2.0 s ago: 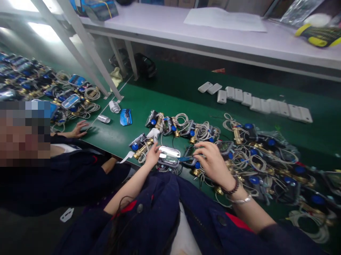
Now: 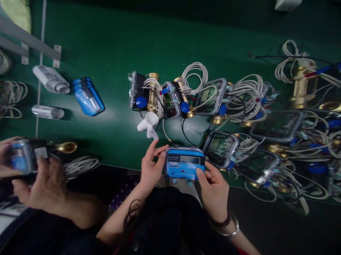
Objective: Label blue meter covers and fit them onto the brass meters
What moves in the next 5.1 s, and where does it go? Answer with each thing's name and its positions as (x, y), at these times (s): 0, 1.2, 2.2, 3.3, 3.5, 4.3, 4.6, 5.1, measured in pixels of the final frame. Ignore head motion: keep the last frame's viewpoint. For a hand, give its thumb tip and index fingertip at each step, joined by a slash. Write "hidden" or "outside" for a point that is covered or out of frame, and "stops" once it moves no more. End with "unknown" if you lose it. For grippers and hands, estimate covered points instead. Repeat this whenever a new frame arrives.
brass meter with grey housing and cable: (184, 167) (182, 165) (181, 165) (181, 161) (181, 164) (183, 167) (182, 164) (214, 226)
blue meter cover: (185, 164) (182, 163) (181, 161) (181, 155) (181, 158) (182, 159) (181, 158) (211, 208)
small white label sticker: (153, 133) (154, 131) (161, 144) hidden hidden hidden hidden (152, 213)
left hand: (164, 152)/(159, 140) (168, 151)/(158, 137) (175, 175)/(163, 145) (172, 154)/(167, 143) (178, 171)/(165, 147) (182, 184)/(165, 146) (180, 179)/(164, 145) outside/(161, 187)
right hand: (198, 169)/(199, 163) (198, 169)/(193, 163) (183, 174)/(200, 149) (194, 153)/(188, 146) (184, 174)/(191, 148) (182, 180)/(191, 151) (182, 177)/(192, 150) (237, 234)/(230, 182)

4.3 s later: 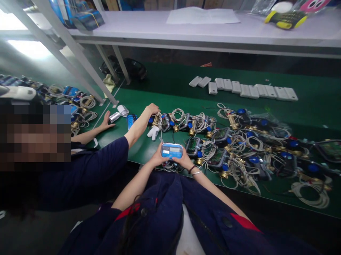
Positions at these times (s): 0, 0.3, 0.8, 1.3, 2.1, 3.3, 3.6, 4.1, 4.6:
brass meter with grey housing and cable: (172, 153) (172, 153) (177, 148) (188, 154) (162, 154) (144, 149) stops
blue meter cover: (172, 150) (172, 150) (177, 146) (189, 152) (162, 151) (142, 147) stops
small white label sticker: hidden hidden (156, 130) (148, 130) (143, 141) (161, 134) (156, 114) (150, 113) (148, 116)
left hand: (171, 159)/(163, 142) (170, 160)/(162, 142) (167, 155)/(159, 133) (167, 170)/(153, 132) (154, 148)/(146, 144) (138, 134)/(138, 133) (151, 120)/(152, 122) (149, 115)/(148, 119) (148, 120)/(152, 116)
right hand: (171, 158)/(177, 146) (171, 158)/(178, 146) (184, 147)/(185, 137) (205, 149)/(203, 131) (166, 153)/(168, 141) (161, 131)/(166, 128) (162, 121)/(168, 112) (157, 124)/(163, 110) (148, 111)/(151, 107)

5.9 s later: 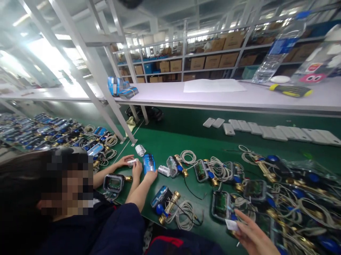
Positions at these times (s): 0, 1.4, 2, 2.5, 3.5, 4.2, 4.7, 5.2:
small white label sticker: (232, 225) (207, 212) (197, 209) (187, 205) hidden (206, 209) (229, 176) (203, 210)
blue meter cover: hidden (149, 160) (203, 194) (201, 200) (208, 192) (180, 209) (176, 180) (221, 201)
right hand: (236, 219)/(233, 210) (212, 210)/(212, 201) (221, 201)/(208, 195) (209, 213)/(201, 214) (215, 203)/(204, 194) (213, 208)/(215, 210) (235, 234)/(232, 191) (269, 212)/(217, 195)

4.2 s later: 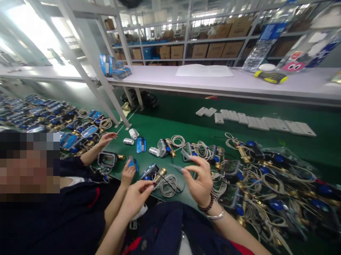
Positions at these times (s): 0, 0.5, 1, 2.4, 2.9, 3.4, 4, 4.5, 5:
small white label sticker: (179, 170) (196, 142) (173, 166) (173, 174) (170, 172) hidden hidden hidden (195, 188)
blue meter cover: (163, 178) (159, 154) (190, 166) (194, 177) (179, 171) (207, 152) (206, 165) (201, 162) (202, 186)
brass meter with grey housing and cable: (201, 179) (201, 179) (201, 179) (201, 179) (201, 179) (201, 179) (193, 179) (194, 182) (192, 184)
left hand: (154, 187)/(154, 189) (152, 169)/(150, 167) (168, 171)/(151, 147) (169, 178)/(166, 159) (165, 174)/(165, 179) (193, 192)/(192, 191) (188, 183)/(179, 175) (187, 185)/(180, 175) (181, 181)/(180, 177)
right hand: (184, 169)/(185, 171) (193, 180)/(198, 153) (218, 163)/(185, 156) (227, 177)/(189, 159) (189, 177)/(186, 173) (206, 169)/(210, 158) (200, 185)/(208, 171) (201, 182)/(205, 171) (211, 183)/(208, 179)

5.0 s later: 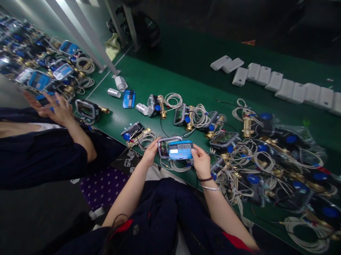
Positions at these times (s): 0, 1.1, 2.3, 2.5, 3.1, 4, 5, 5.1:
small white label sticker: (174, 151) (165, 151) (165, 153) (174, 155) (166, 153) (165, 153) hidden hidden
blue meter cover: (181, 150) (171, 149) (172, 151) (179, 153) (172, 151) (172, 150) stops
left hand: (159, 142)/(161, 139) (159, 143)/(161, 140) (161, 144)/(162, 141) (161, 144)/(162, 140) (159, 144)/(162, 140) (161, 144)/(162, 140) (166, 151)/(163, 137) (166, 152)/(164, 138)
right hand: (191, 149)/(191, 145) (181, 147)/(181, 146) (182, 148)/(182, 148) (187, 148)/(187, 148) (182, 147)/(182, 146) (182, 148)/(181, 147) (182, 146)/(180, 143) (181, 146)/(179, 142)

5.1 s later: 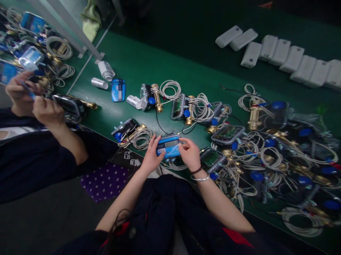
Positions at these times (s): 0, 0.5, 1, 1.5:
small white label sticker: hidden (160, 148) (160, 149) (145, 145)
blue meter cover: (169, 148) (168, 143) (168, 145) (151, 141)
brass meter with grey housing and cable: (169, 149) (169, 146) (168, 147) (153, 144)
left hand: (163, 152)/(160, 136) (165, 155)/(159, 135) (165, 153)/(159, 136) (141, 135)/(147, 133)
right hand: (180, 145)/(177, 140) (171, 150)/(177, 131) (168, 150)/(173, 135) (166, 144)/(163, 139)

